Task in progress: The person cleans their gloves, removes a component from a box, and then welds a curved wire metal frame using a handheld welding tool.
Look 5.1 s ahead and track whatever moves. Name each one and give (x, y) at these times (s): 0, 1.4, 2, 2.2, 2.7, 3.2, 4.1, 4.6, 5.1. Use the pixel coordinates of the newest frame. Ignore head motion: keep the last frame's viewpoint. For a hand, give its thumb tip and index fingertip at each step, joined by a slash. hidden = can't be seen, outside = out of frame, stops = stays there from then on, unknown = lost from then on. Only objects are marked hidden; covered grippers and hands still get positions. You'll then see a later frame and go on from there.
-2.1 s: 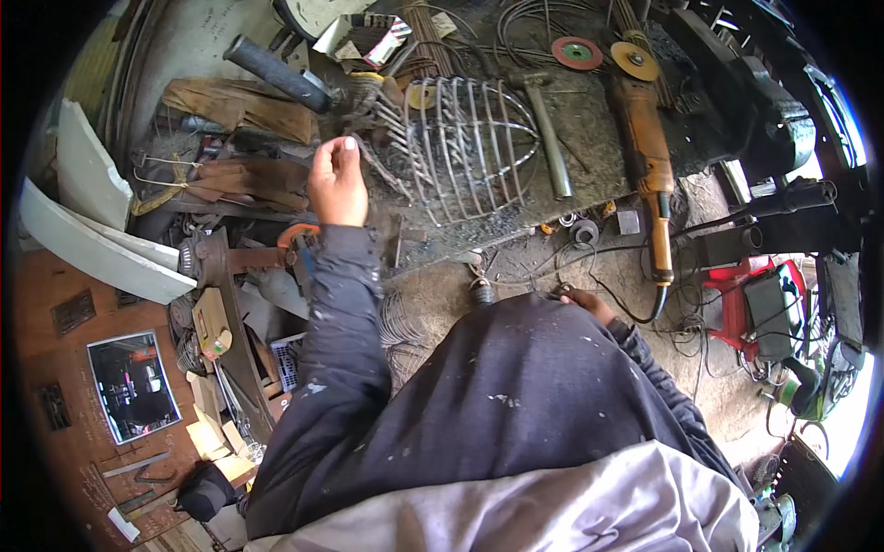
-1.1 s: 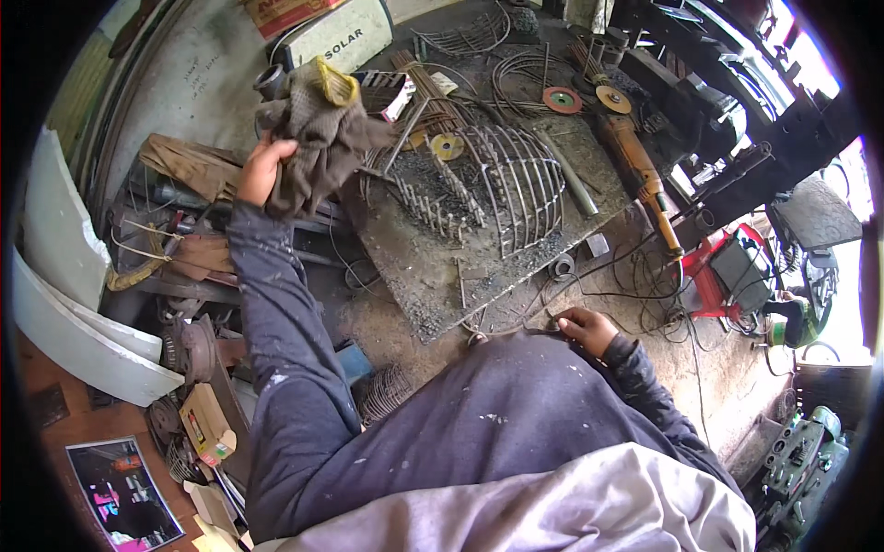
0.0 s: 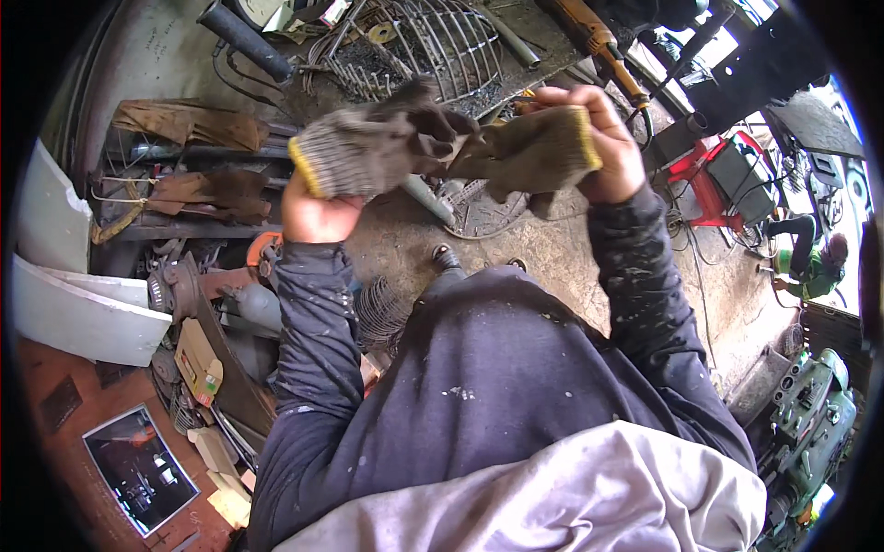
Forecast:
grey knit glove with yellow cuff: (532, 149) hidden hidden hidden hidden hidden (250, 152) (218, 159) (218, 134)
grey knit glove with yellow cuff: (366, 149) (212, 201) (209, 202) hidden hidden hidden hidden hidden hidden
left hand: (302, 154)/(330, 125) (207, 208)/(215, 187) (191, 182)/(222, 162) (183, 170)/(198, 150) (288, 217)/(306, 219) (284, 222)/(293, 226) (242, 157)/(246, 151) (227, 159)/(229, 146) (226, 136)/(230, 132)
right hand: (573, 118)/(569, 99) (220, 256)/(228, 249) (236, 233)/(239, 221) (242, 263)/(258, 256) (284, 254)/(287, 245) (259, 250)/(265, 247) (231, 141)/(237, 125) (140, 132)/(154, 122) outside

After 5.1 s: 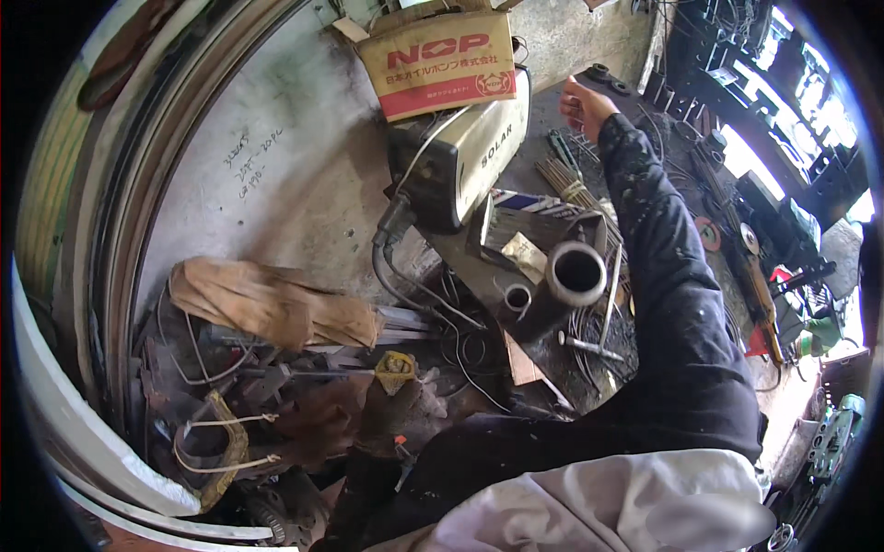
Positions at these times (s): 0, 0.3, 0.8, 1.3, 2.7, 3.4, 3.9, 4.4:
grey knit glove with yellow cuff: (398, 375) (393, 283) (454, 90) (488, 99) (456, 63) (396, 33) (382, 60) (346, 58)
NOP cardboard box: (442, 63) (442, 63) (456, 58) (486, 36) (499, 48) outside stops
black rectangular device with white label: hidden hidden (448, 14) (448, 14) (447, 2) (437, 46) (422, 32) (400, 19)
left hand: (419, 385)/(417, 374) (411, 290)/(398, 264) (468, 99)/(434, 34) (476, 104)/(464, 73) (465, 90)/(429, 43) (425, 41)/(401, 30) (430, 71)/(411, 69) (390, 52)/(389, 51)
right hand: (564, 76)/(558, 88) (556, 36)/(561, 38) (502, 34)/(494, 20) outside outside (369, 13)/outside outside (391, 22)/(399, 2)

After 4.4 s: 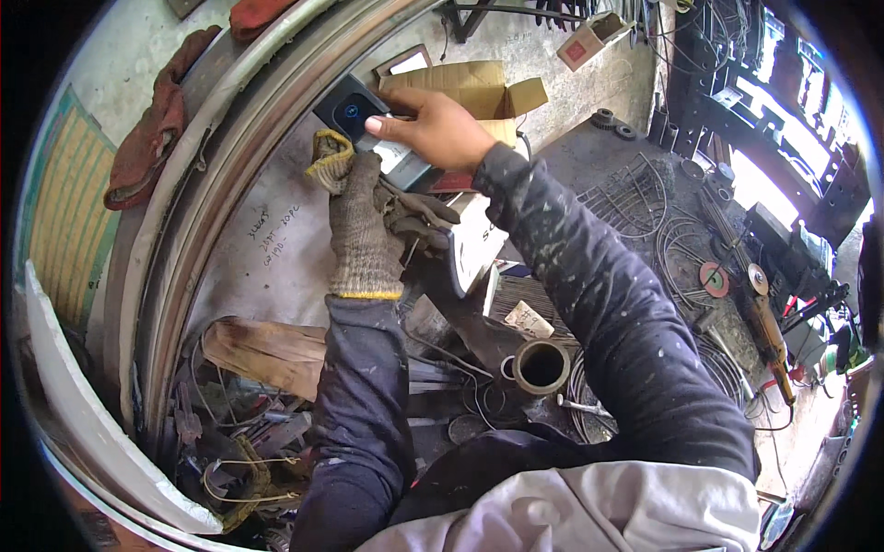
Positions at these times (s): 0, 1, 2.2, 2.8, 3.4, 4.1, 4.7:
grey knit glove with yellow cuff: (336, 166) (402, 155) (431, 152) (404, 195) (353, 340) (356, 394) (464, 468)
NOP cardboard box: (467, 105) (467, 105) (471, 146) (456, 148) stops
black rectangular device with white label: (373, 131) (427, 78) (425, 107) (425, 107) (425, 107) hidden hidden
left hand: (372, 160)/(375, 151) (418, 171)/(402, 146) (429, 162)/(425, 119) (423, 200)/(402, 165) (368, 335)/(352, 320) (377, 395)/(366, 385) (478, 493)/(484, 461)
right hand: (368, 131)/(378, 99) (409, 37)/(429, 22) (563, 58)/(579, 54) (501, 129)/(498, 124) (506, 135)/(504, 131) (528, 129)/(533, 114) (624, 523)/(644, 447)

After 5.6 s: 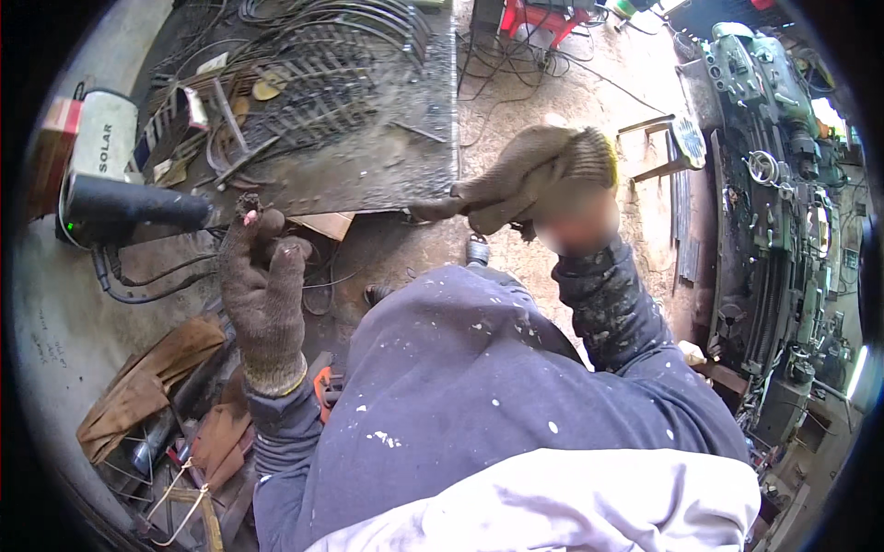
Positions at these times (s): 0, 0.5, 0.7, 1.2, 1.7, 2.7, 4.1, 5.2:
grey knit glove with yellow cuff: (532, 177) (578, 173) (582, 189) (568, 136) (581, 84) hidden hidden hidden
left hand: (289, 249)/(258, 210) (580, 201)/(573, 123) (567, 203)/(570, 145) (599, 158)/(572, 129) (611, 79)/(603, 79) (644, 57)/(635, 50) (598, 23)/(581, 23) outside
right hand: (593, 135)/(550, 120) (573, 166)/(561, 161) (579, 181)/(578, 137) (570, 141)/(562, 133) (575, 124)/(564, 115) (599, 12)/(582, 11) (565, 72)/(532, 69) (498, 62)/(494, 70)

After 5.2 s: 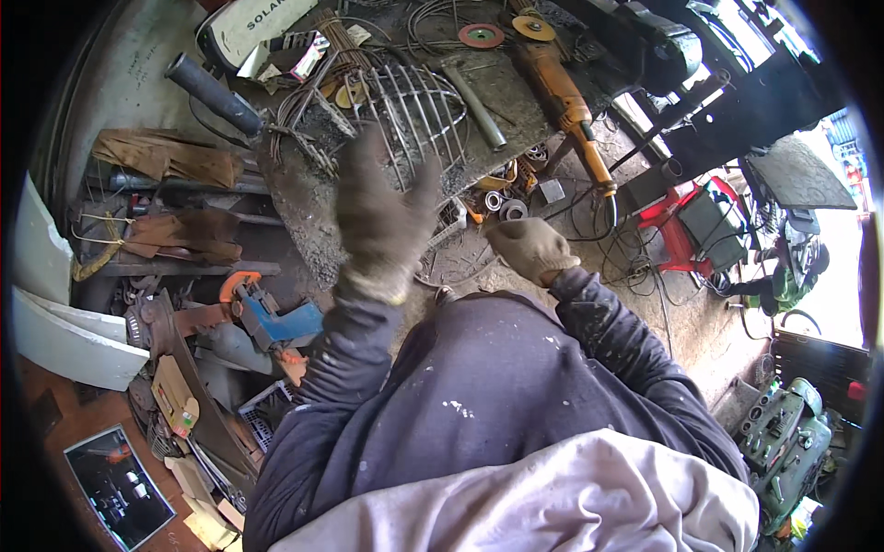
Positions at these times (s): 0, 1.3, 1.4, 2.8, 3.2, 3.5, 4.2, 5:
curved wire cage frame: (401, 121) (364, 187) (368, 192) (388, 209) (395, 204) (404, 210) (396, 215) (380, 221)
left hand: (438, 160)/(384, 129) (295, 173)/(305, 167) (310, 176)/(319, 167) (258, 174)/(270, 169) (337, 174)/(331, 163) (363, 174)/(355, 159) (371, 168)/(362, 164) (349, 175)/(347, 177)
right hand: (491, 235)/(497, 237) (490, 152)/(496, 132) (491, 155)/(498, 134) (461, 232)/(448, 237) (462, 233)/(450, 232) (463, 242)/(453, 244) (453, 249)/(442, 251) (628, 158)/(614, 160)

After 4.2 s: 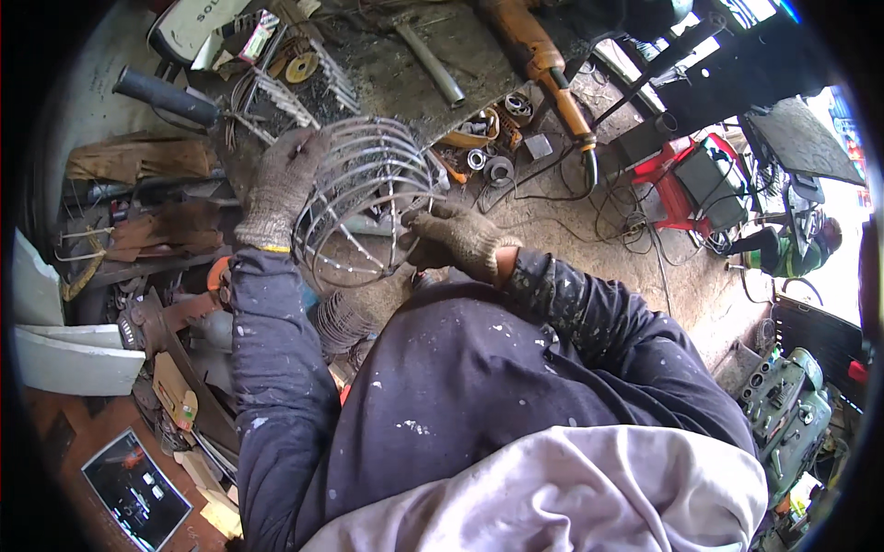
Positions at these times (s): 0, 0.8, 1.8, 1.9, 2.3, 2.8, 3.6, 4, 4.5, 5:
black handheld welding tool with cable: (684, 46) (684, 46) (714, 55) (738, 82) (744, 200) (541, 188) (452, 171) stops
left hand: (321, 141)/(316, 138) (302, 151)/(303, 152) (305, 147)/(306, 147) (307, 142)/(308, 142) (313, 144)/(317, 142) (321, 137)/(316, 138) (317, 139)/(317, 146) stops
right hand: (414, 219)/(404, 221) (609, 109)/(593, 112) (688, 52)/(683, 55) (708, 73)/(716, 72) (717, 214)/(721, 203) (546, 228)/(548, 183) (484, 195)/(481, 163) (485, 188)/(480, 158) (484, 188)/(478, 156) (479, 194)/(479, 160)

